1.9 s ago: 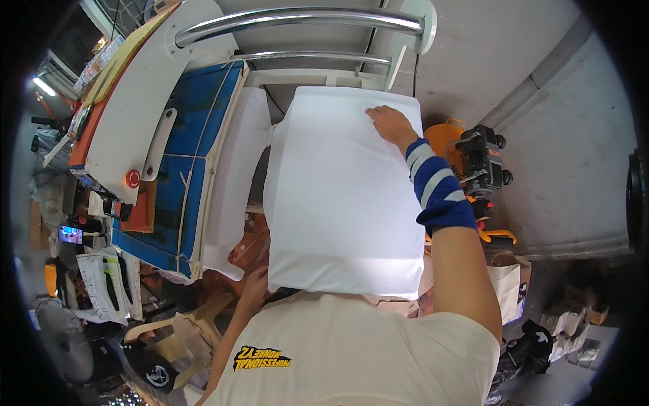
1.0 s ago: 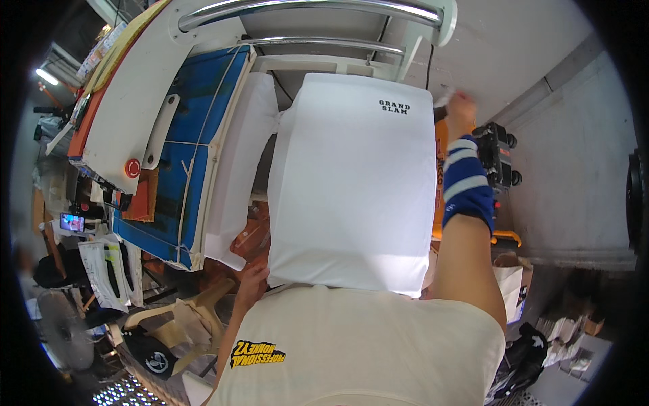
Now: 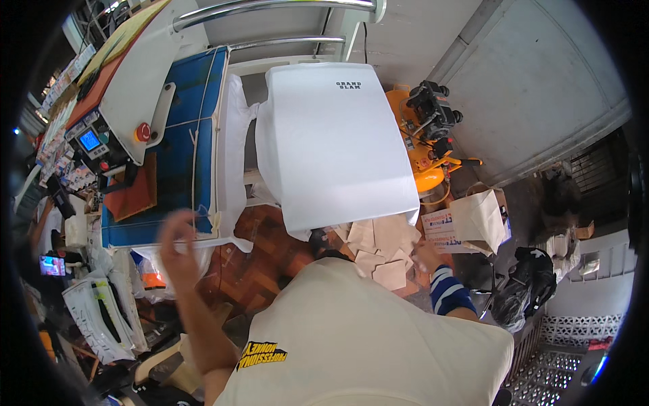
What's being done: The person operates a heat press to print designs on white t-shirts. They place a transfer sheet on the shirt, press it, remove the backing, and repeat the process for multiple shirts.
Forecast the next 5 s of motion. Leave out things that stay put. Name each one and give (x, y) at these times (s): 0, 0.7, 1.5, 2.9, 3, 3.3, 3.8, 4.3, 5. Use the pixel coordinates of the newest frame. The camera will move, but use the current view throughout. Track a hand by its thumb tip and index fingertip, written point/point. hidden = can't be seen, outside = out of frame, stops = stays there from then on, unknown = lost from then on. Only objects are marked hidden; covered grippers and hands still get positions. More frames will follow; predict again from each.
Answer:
sliding heat press head with blue plate: (160, 120) (179, 119) (306, 79) (334, 87) stops
white t-shirt with yellow Pickleball print: (235, 157) (235, 157) (235, 157) (164, 187) (156, 192) (106, 282) outside outside outside
left hand: (189, 226)/(189, 216) (194, 163)/(165, 159) (170, 257)/(172, 264) (98, 259)/(103, 254) (91, 260)/(96, 250) (141, 375)/(133, 354) unknown
right hand: (409, 249)/(414, 245) (337, 180)/(332, 180) (346, 73)/(401, 72) (241, 182)/(238, 186) (233, 170)/(230, 175) (60, 137)/(53, 128) outside (206, 399)/(193, 400) (221, 273)/(224, 266)

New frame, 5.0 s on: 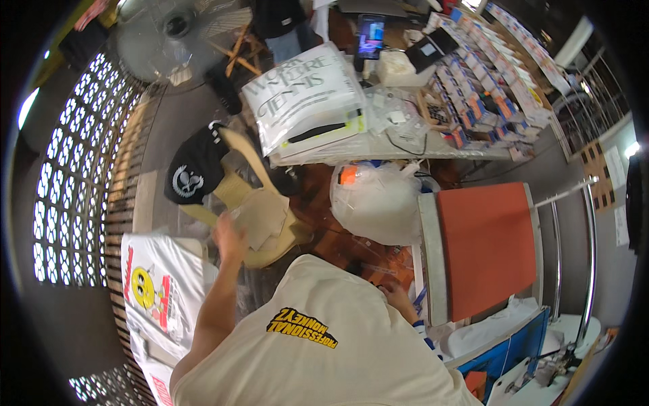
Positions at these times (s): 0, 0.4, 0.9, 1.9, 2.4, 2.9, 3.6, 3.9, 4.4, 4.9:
plain white t-shirt: hidden hidden (316, 84) (398, 249) (414, 310) (426, 283) (506, 239) (469, 249) (465, 250) (452, 257)
bunch of large transfer sheets with tennis lettering: (304, 96) (304, 96) (285, 61) (314, 88) stops
left hand: (244, 230)/(230, 213) (308, 110)/(312, 96) (286, 57)/(292, 51) (398, 251)/(409, 252) (392, 269)/(397, 259) (408, 206)/(418, 206) (515, 140)/(517, 135) (455, 182)/(450, 185) (441, 169)/(440, 173) (405, 172)/(401, 180)
right hand: (379, 287)/(382, 284) (363, 206)/(366, 200) (316, 99)/(315, 110) (420, 284)/(445, 273) (418, 350)/(432, 342) (434, 364)/(444, 362) (532, 362)/(536, 364) (464, 319)/(457, 321) (458, 346)/(459, 341) (437, 346)/(443, 350)

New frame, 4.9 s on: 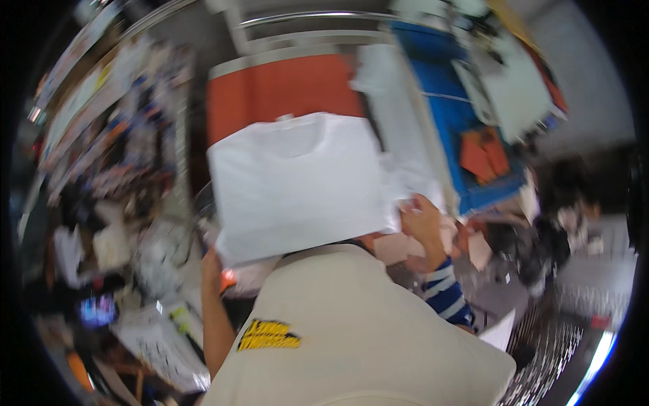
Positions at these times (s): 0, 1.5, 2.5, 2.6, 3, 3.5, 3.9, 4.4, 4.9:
plain white t-shirt: (302, 185) (300, 192) (296, 188) (295, 189) (296, 189) (295, 186) (289, 189) stops
small red square silicone pad: (477, 157) (283, 205) hidden hidden hidden hidden hidden hidden hidden
left hand: (213, 246)/(222, 250) (269, 194)/(266, 188) (274, 126)/(272, 121) (273, 134)/(268, 131) (268, 135)/(263, 130) (269, 126)/(267, 123) (282, 143)/(282, 133) (99, 129)/(101, 129) (69, 106)/(71, 107)
right hand: (409, 205)/(414, 195) (296, 144)/(298, 141) (301, 130)/(301, 124) (303, 129)/(301, 124) (304, 126)/(302, 122) (307, 123)/(304, 114) (297, 148)/(294, 133) (296, 135)/(298, 121) (401, 209)/(406, 207)

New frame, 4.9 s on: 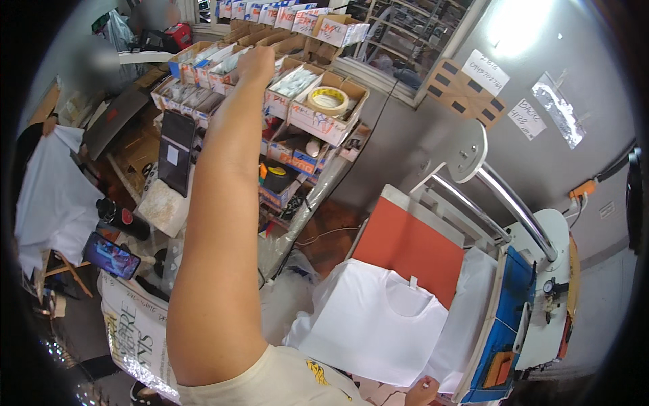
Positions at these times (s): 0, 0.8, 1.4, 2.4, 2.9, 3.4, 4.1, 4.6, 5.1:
sliding heat press head with blue plate: (525, 325) (525, 325) (525, 325) (525, 325) (525, 325) (525, 325) (521, 320) (517, 318) (450, 298)
small neck label transfer with black heart logo: hidden (387, 151) (381, 348) (403, 295) (405, 295) (406, 296) (406, 296) (406, 296) hidden
left hand: (266, 60)/(265, 62) (368, 171)/(368, 167) (381, 347)/(377, 342) (386, 311)/(395, 302) (386, 311)/(396, 303) (388, 291)/(394, 290) (382, 305)/(389, 301) (385, 296)/(394, 290) (256, 355)/(251, 355)
right hand: (426, 377)/(428, 377) (417, 338)/(421, 334) (391, 341)/(389, 339) (400, 314)/(407, 303) (398, 317)/(408, 304) (461, 321)/(464, 320) (525, 364)/(525, 363) (515, 363)/(514, 364) (456, 352)/(509, 343)

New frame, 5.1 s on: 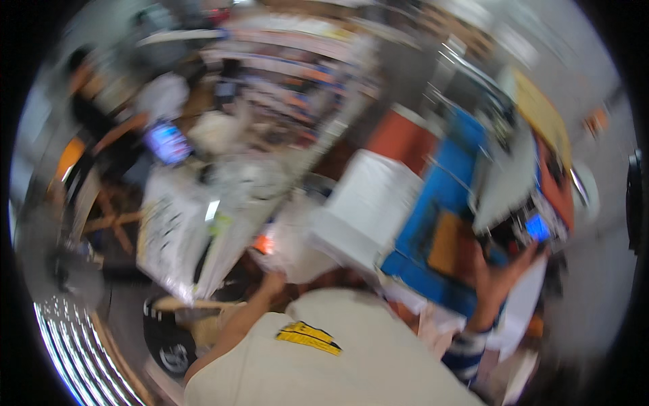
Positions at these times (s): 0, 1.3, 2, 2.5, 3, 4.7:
white t-shirt with Grand Slam logo and green Kitchen print: (517, 304) (517, 304) (542, 380) outside outside (554, 302)
left hand: (289, 273)/(284, 274) (420, 311)/(420, 311) (434, 338)/(439, 332) outside (372, 405)/(370, 393) (559, 216)/(554, 212)
right hand: (483, 245)/(541, 237) (527, 346)/(529, 346) outside outside outside (588, 314)/(589, 308)

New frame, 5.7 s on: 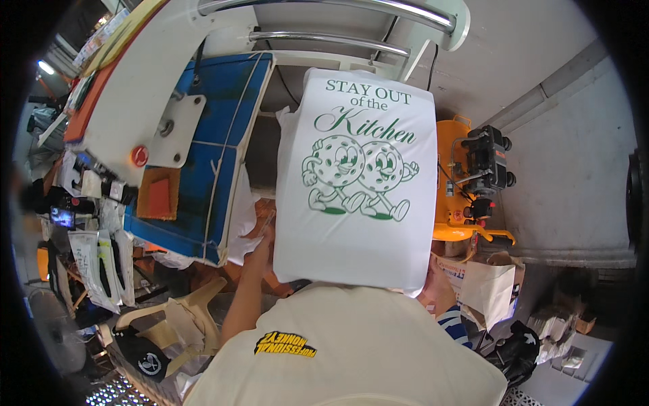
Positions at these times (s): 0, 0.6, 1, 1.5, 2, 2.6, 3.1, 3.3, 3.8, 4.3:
white t-shirt with Grand Slam logo and green Kitchen print: (357, 181) (355, 176) (352, 178) (276, 178) stops
sliding heat press head with blue plate: (172, 130) (172, 130) (172, 130) (172, 130) (170, 122) (235, 119) (367, 118) (381, 125) (366, 138) (366, 138)
left hand: (271, 230)/(279, 229) (258, 229)/(264, 227) (257, 289)/(255, 288) (272, 318)/(272, 315) (301, 353)/(303, 352) (246, 306)/(246, 304) (141, 153)/(143, 149) (173, 134)/(176, 125) (177, 130)/(179, 124) (227, 147)/(250, 135)
right hand: (433, 254)/(423, 250) (437, 259)/(432, 256) (403, 228)/(408, 223) (126, 204)/(118, 204) (129, 191)/(123, 167) (234, 213)/(219, 189) (433, 197)/(469, 198) (455, 196)/(481, 193) (455, 191)/(476, 187) (446, 195)/(476, 190)

